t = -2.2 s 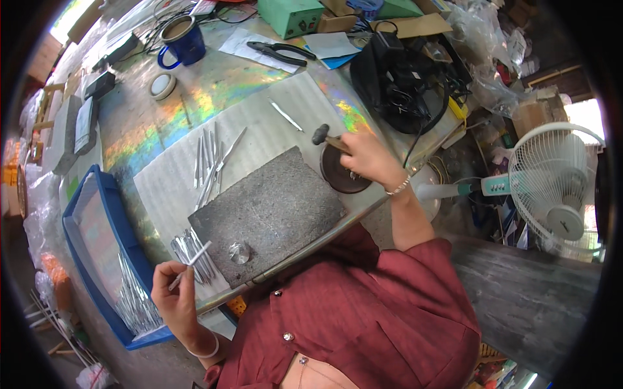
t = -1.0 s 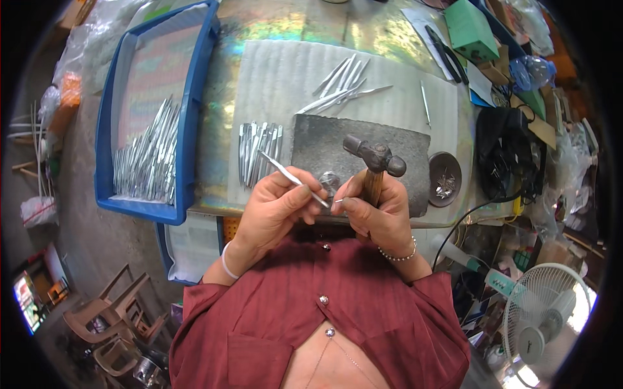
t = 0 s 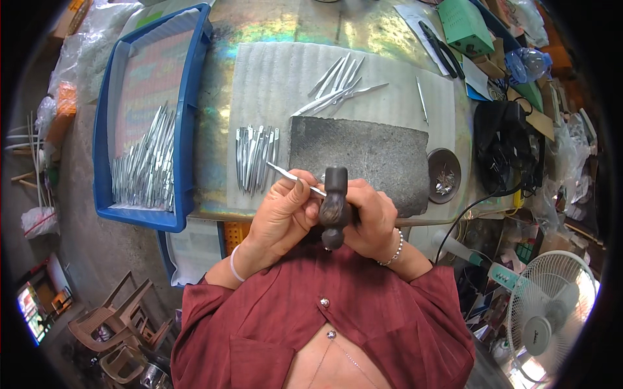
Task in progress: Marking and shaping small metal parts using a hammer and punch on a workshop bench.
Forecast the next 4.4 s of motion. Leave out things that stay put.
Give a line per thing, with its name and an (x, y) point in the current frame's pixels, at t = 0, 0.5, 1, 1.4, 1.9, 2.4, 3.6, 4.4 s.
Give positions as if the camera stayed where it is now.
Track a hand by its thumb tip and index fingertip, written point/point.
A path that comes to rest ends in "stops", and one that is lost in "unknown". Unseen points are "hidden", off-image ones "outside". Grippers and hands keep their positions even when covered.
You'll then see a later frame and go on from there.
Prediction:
ball-peen hammer with wooden handle: (335, 208) (351, 182) (326, 175) (374, 168) (371, 174) (370, 175) (370, 173) (338, 231)
slender silver metal leg: (296, 179) (292, 180) (258, 178) (275, 178) (282, 182) (285, 179) (288, 178) (327, 203)
tiny metal pin: (327, 198) (327, 193) (299, 193) hidden hidden hidden hidden hidden
left hand: (294, 180)/(309, 180) (296, 181)/(310, 181) (268, 181)/(278, 179) (303, 186)/(309, 185) (308, 187)/(315, 183) (309, 184)/(314, 182) (312, 182)/(316, 181) (331, 215)/(335, 190)
right hand: (331, 208)/(336, 194) (328, 202)/(339, 183) (327, 201)/(334, 169) (362, 189)/(367, 168) (364, 189)/(364, 163) (362, 192)/(364, 167) (359, 192)/(365, 168) (333, 235)/(338, 214)

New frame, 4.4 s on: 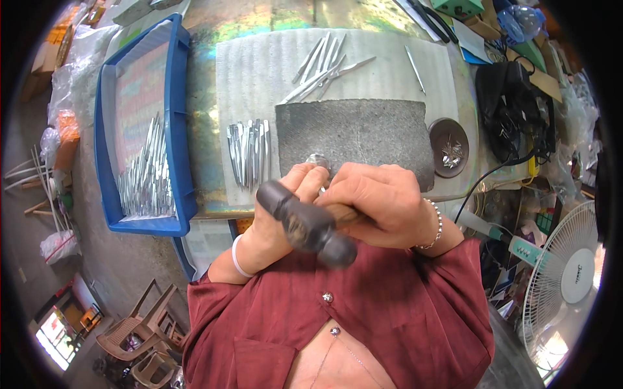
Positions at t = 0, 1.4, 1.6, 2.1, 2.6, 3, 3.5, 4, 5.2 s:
ball-peen hammer with wooden handle: (326, 219) (357, 219) (359, 217) (328, 205) (361, 228) (352, 225) (471, 354) (379, 157) (357, 150)
slender silver metal leg: (322, 190) (326, 182) (327, 179) (327, 182) (326, 184) (325, 181) (329, 184) (259, 156) (267, 172)
slender silver metal leg with thumbscrew: (415, 69) (415, 69) (415, 69) (415, 69) (415, 69) (415, 69) (415, 69) (415, 69) (443, 68)
left hand: (329, 201)/(328, 175) (318, 181)/(322, 176) (320, 184)/(322, 176) (320, 187)/(321, 180) (313, 181)/(321, 177) (314, 181)/(322, 177) (313, 182)/(321, 178) (299, 172)/(304, 173) (275, 183)/(285, 163)
right hand: (323, 224)/(323, 201) (385, 242)/(376, 203) (364, 234)/(354, 202) (354, 229)/(345, 197) (395, 238)/(386, 206) (393, 239)/(381, 204) (459, 321)/(455, 289) (394, 183)/(390, 146) (443, 82)/(441, 75)

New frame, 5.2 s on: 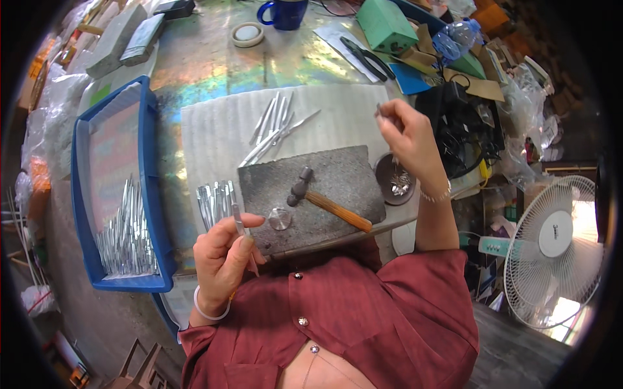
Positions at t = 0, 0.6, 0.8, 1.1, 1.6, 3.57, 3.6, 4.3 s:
slender silver metal leg: (240, 227) (286, 235) (291, 234) (294, 232) (294, 248) (250, 222) stops
slender silver metal leg with thumbscrew: (381, 113) (298, 243) (293, 236) (295, 234) (296, 249) (354, 113) stops
left hand: (249, 235)/(255, 218) (287, 248)/(285, 235) (290, 248)/(287, 240) (293, 249)/(288, 241) (298, 231)/(293, 236) (270, 225)/(273, 220) stops
right hand: (383, 125)/(381, 118) (298, 240)/(295, 231) (293, 241)/(293, 231) (293, 240)/(294, 230) (295, 206)/(306, 214) (343, 219)/(337, 195) stops

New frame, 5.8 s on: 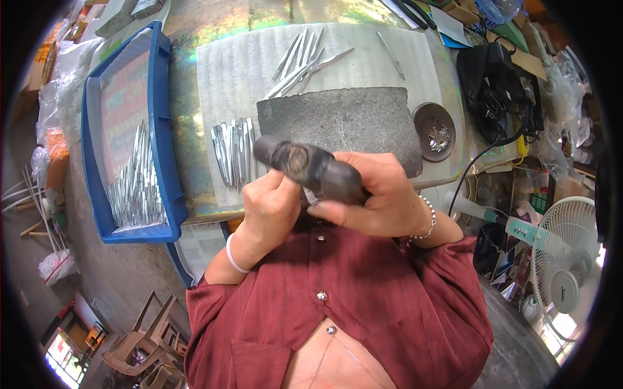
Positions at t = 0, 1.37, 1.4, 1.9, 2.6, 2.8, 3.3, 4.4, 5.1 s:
ball-peen hammer with wooden handle: (321, 173) (347, 213) (351, 214) (357, 210) (374, 233) (371, 151) (355, 116) (364, 123) (364, 123)
slender silver metal leg: (310, 194) (314, 176) (315, 177) (317, 179) (319, 180) (266, 160) (231, 149) (295, 182) (274, 231)
slender silver metal leg with thumbscrew: (390, 55) (390, 55) (390, 55) (390, 55) (390, 55) (390, 55) (390, 55) (401, 130) (289, 238)
left hand: (299, 183)/(305, 171) (303, 175)/(309, 168) (305, 176)/(309, 168) (301, 174)/(308, 167) (302, 173)/(308, 166) (294, 172)/(295, 167) (263, 164)/(261, 137) (299, 195)/(301, 161) (278, 243)/(276, 233)
right hand: (326, 198)/(319, 173) (383, 229)/(368, 192) (384, 230)/(370, 193) (384, 229)/(372, 192) (391, 242)/(378, 204) (396, 185)/(392, 144) (381, 120)/(379, 93) (398, 115)/(385, 113) (279, 248)/(276, 238)

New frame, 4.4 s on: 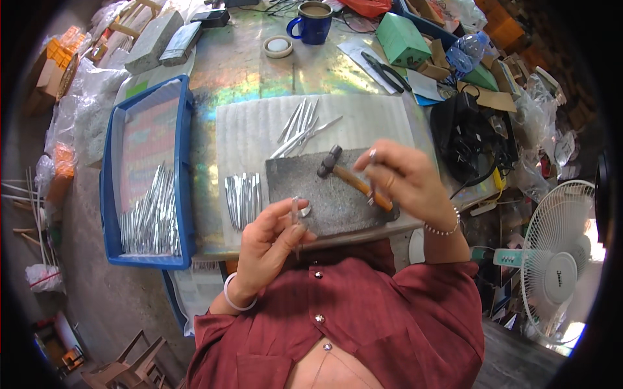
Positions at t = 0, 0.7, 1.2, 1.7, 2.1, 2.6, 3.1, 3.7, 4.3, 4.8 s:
slender silver metal leg: (296, 220) (278, 256) (314, 238) (368, 204) (360, 221) (346, 224) (355, 233) (353, 234) (359, 234) (363, 236)
slender silver metal leg with thumbscrew: (372, 177) (295, 255) (323, 236) (374, 202) (363, 224) (350, 225) (359, 235) (357, 236) (364, 236) (369, 238)
left hand: (299, 229)/(301, 204) (281, 266)/(280, 258) (316, 256)/(311, 250) (372, 222)/(364, 220) (368, 207)/(358, 219) (357, 210)/(343, 222) (369, 214)/(361, 227) (367, 218)/(358, 229) (375, 222)/(358, 230) (383, 223)/(364, 232)
right hand: (369, 167)/(360, 166) (283, 266)/(281, 257) (316, 245)/(317, 238) (373, 208)/(376, 205) (364, 185)/(368, 193) (353, 185)/(356, 195) (369, 193)/(371, 204) (368, 196)/(370, 207) (380, 198)/(378, 206) (386, 199)/(382, 206)

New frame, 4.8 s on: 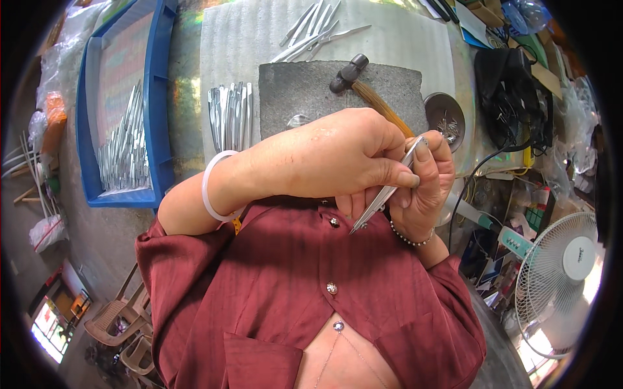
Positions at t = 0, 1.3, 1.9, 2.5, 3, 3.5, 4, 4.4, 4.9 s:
ball-peen hammer with wooden handle: (373, 98) (373, 98) (373, 98) (366, 91) (374, 102) (373, 104) (365, 109) (341, 135) (307, 156)
slender silver metal leg: (386, 190) (374, 184) (231, 130) (238, 137) (257, 135) (253, 131) (252, 130) (294, 162) (304, 156)
slender silver metal leg with thumbscrew: (390, 192) (374, 186) (430, 45) (413, 41) stops
left hand: (417, 178)/(387, 184) (398, 156)/(374, 177) (262, 140)/(249, 129) (277, 141)/(279, 134) (287, 139)/(290, 134) (284, 135)/(289, 131) (283, 133)/(289, 131) (287, 151)/(296, 138) (298, 152)/(306, 141)
right hand: (424, 143)/(416, 150) (400, 134)/(398, 151) (429, 14)/(429, 20) (384, 126)/(383, 92) (385, 131)/(385, 103) (386, 131)/(383, 104) (377, 139)/(374, 110) (337, 173)/(336, 140) (331, 182)/(318, 147)

